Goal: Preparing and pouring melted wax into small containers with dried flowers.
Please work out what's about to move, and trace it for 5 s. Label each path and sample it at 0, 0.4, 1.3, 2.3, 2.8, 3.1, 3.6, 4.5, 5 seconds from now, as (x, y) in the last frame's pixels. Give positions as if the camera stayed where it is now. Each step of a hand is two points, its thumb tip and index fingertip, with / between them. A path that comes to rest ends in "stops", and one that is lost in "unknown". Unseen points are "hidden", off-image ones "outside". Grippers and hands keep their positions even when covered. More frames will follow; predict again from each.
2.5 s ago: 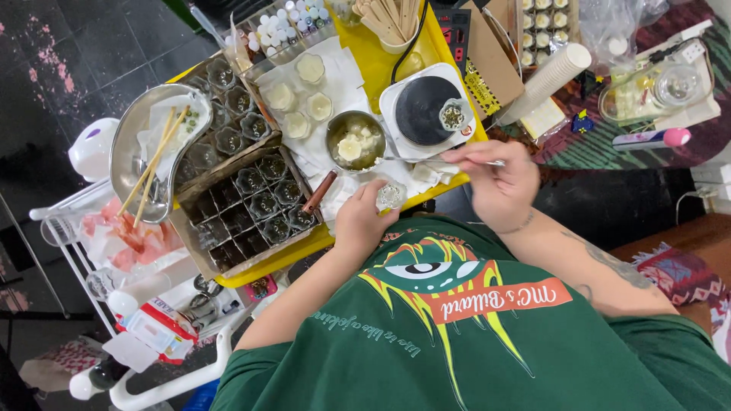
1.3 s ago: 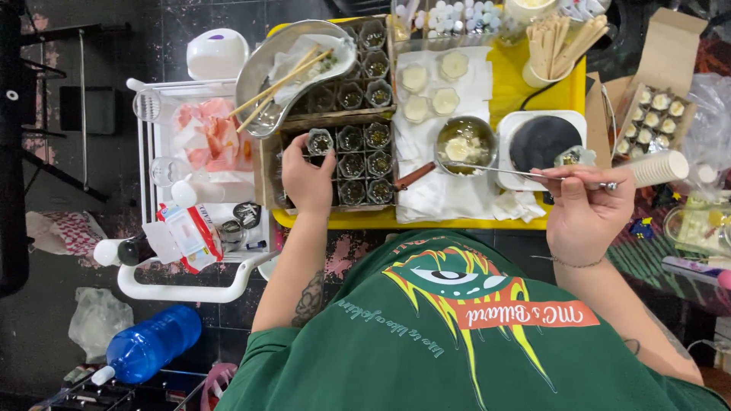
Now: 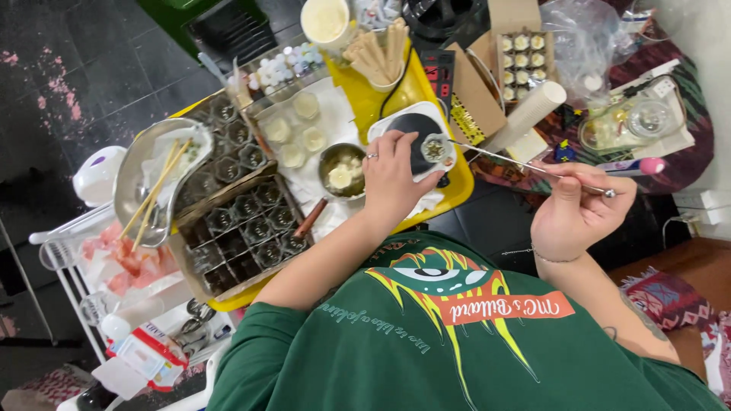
long metal stirring spoon: (531, 167) (554, 158) (550, 158) (528, 164) (517, 174) (500, 188) (451, 193) (473, 179) (476, 181)
hexagonal glass jar with dried flowers: (436, 150) (434, 148) (436, 148) (408, 206) (406, 200) (407, 199) (404, 197) stops
left hand: (438, 176)/(413, 136) (457, 159)/(427, 138) (459, 162)/(437, 139) (418, 227)/(411, 196) (412, 215)/(407, 192) (413, 215)/(407, 188) (409, 215)/(406, 186) (409, 209)/(404, 182) (407, 210)/(403, 185)
right hand: (569, 177)/(590, 180) (591, 162)/(611, 161) (586, 162)/(605, 161) (573, 165)/(584, 162) (556, 178)/(569, 178) (529, 188)/(544, 186) (465, 192)/(467, 191) (500, 170)/(508, 173) (512, 173)/(517, 175)

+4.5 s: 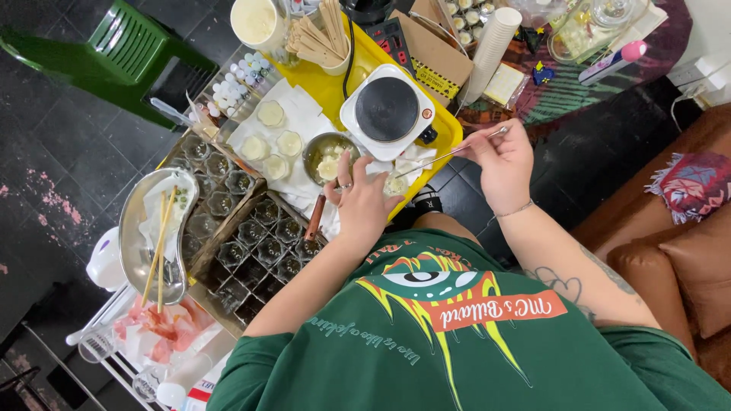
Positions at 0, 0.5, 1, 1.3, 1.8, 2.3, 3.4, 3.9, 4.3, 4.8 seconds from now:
long metal stirring spoon: (451, 153) (458, 151) (465, 153) (463, 158) (467, 154) (448, 162) (443, 169) (439, 183) (431, 183) (427, 189)
right hand: (475, 134)/(485, 134) (491, 131)/(497, 132) (500, 132)/(502, 134) (498, 136)/(500, 139) (499, 134)/(502, 137) (469, 151)/(481, 151) (457, 163)/(468, 161) (450, 182)/(454, 183) (441, 183)/(444, 183) (431, 197)/(436, 193)

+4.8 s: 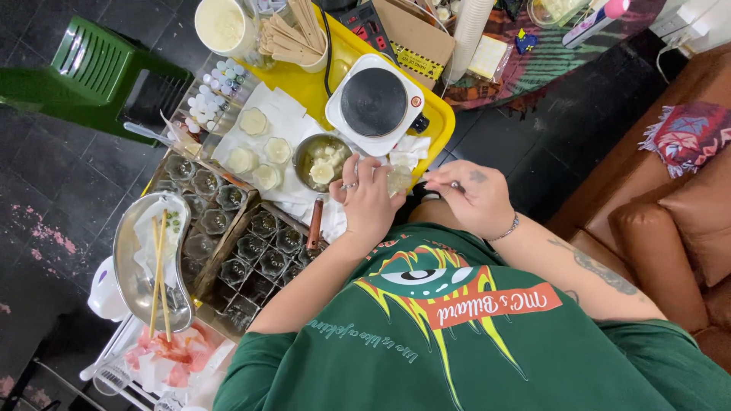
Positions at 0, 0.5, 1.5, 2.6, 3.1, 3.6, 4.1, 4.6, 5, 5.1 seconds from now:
long metal stirring spoon: (427, 180) (416, 199) (431, 186) (423, 161) (427, 165) (415, 198) (419, 183) (438, 168) (442, 184) (440, 177)
right hand: (432, 188)/(436, 183) (436, 211)/(432, 207) (451, 195)/(445, 194) (434, 159)/(435, 154) (435, 173)/(438, 166) (426, 212)/(420, 208) (431, 190)/(428, 190) (442, 174)/(448, 168) (445, 181)/(461, 181) (443, 182)/(459, 182)

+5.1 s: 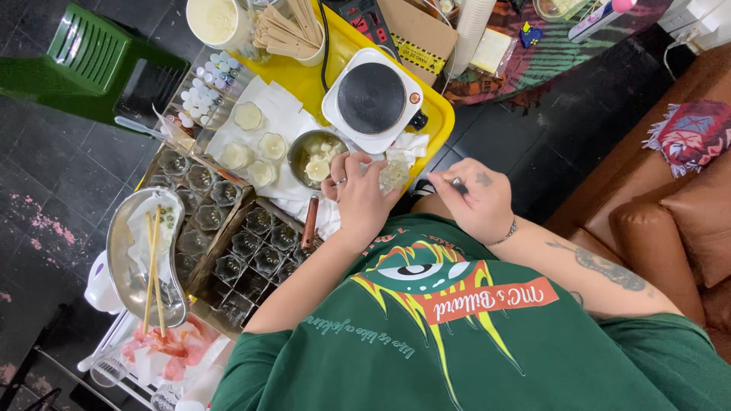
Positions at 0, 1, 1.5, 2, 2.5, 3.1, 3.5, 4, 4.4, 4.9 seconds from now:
long metal stirring spoon: (429, 176) (410, 195) (413, 174) (413, 176) (429, 164) (398, 175) (386, 180) (400, 169) (396, 188) (406, 183)
hexagonal glass jar with dried flowers: (393, 175) (393, 177) (392, 177) (391, 174) (387, 178) (361, 189) (371, 177) (378, 173) (379, 172) (370, 178)
left hand: (396, 195)/(384, 167) (396, 197)/(384, 168) (396, 197)/(385, 167) (398, 194)/(382, 164) (394, 196)/(381, 165) (377, 199)/(352, 175) (387, 193)/(365, 167) (391, 184)/(369, 164) (390, 187)/(370, 161) (382, 188)/(358, 169)
right hand: (433, 181)/(449, 181) (430, 200)/(425, 199) (427, 180)/(425, 177) (426, 183)/(425, 180) (449, 171)/(451, 167) (416, 173)/(418, 165) (386, 192)/(392, 180) (395, 173)/(409, 164) (402, 199)/(408, 193) (419, 191)/(427, 180)

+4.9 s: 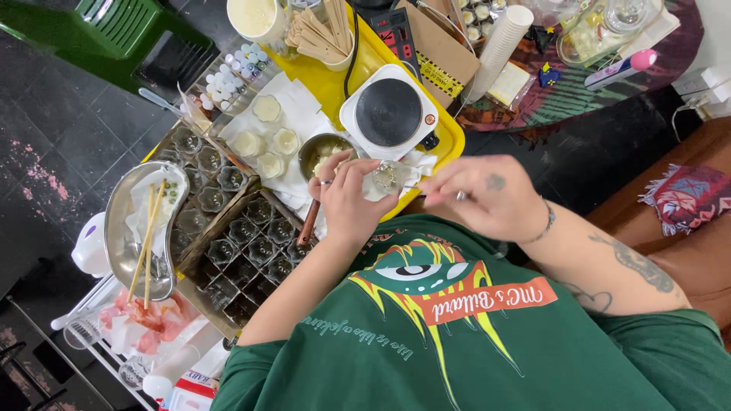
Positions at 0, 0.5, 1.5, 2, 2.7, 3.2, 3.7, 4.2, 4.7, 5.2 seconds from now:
long metal stirring spoon: (425, 190) (402, 152) (409, 144) (418, 151) (410, 166) (401, 164) (391, 160) (361, 158) (359, 160) (365, 168)
hexagonal glass jar with dried flowers: (385, 179) (358, 184) (359, 181) (360, 178) (358, 181) (352, 181) (343, 184) hidden hidden hidden
left hand: (395, 191)/(376, 168) (371, 195)/(351, 172) (370, 193)/(349, 170) (370, 189)/(351, 168) (365, 193)/(348, 171) (359, 191)/(341, 173) (348, 192)/(328, 177) (334, 202)/(314, 169) (313, 182)/(309, 176) (313, 179)/(308, 176)
right hand: (435, 199)/(446, 190) (415, 142)/(434, 131) (427, 124)/(446, 120) (436, 135)/(459, 129) (436, 152)/(452, 146) (425, 149)/(440, 143) (416, 150)/(428, 147) (378, 148)/(389, 143) (373, 149)/(382, 142) (377, 158)/(385, 152)

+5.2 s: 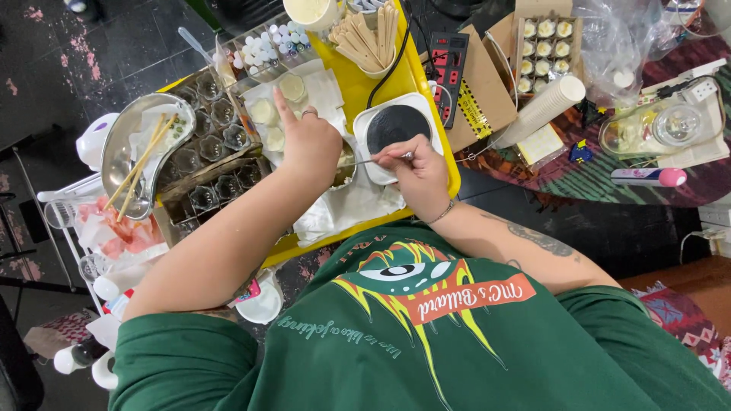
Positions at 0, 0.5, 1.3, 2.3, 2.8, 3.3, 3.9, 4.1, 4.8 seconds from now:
long metal stirring spoon: (372, 161) (379, 150) (352, 165) (344, 164) (357, 175) (368, 185) (357, 197) (356, 200) (359, 207)
hexagonal glass jar with dried flowers: hidden hidden (235, 218) (199, 230) (205, 233) stops
glass jar of pale wax: (274, 138) (274, 138) (274, 138) (274, 138) (274, 138) (205, 144) (324, 137) (361, 140) (369, 153)
left hand: (320, 153)/(316, 148) (320, 167)/(318, 150) (250, 221)/(223, 215) (215, 233)/(185, 230) (274, 162)/(247, 148) (290, 151)/(263, 133) (365, 153)/(363, 120) (383, 153)/(386, 122) (391, 168)/(396, 127)
right hand: (387, 157)/(397, 153) (396, 149)/(406, 147) (375, 158)/(386, 151) (364, 160)/(383, 162) (376, 181)/(390, 184) (387, 195)/(400, 196) (381, 212)/(384, 212) stops

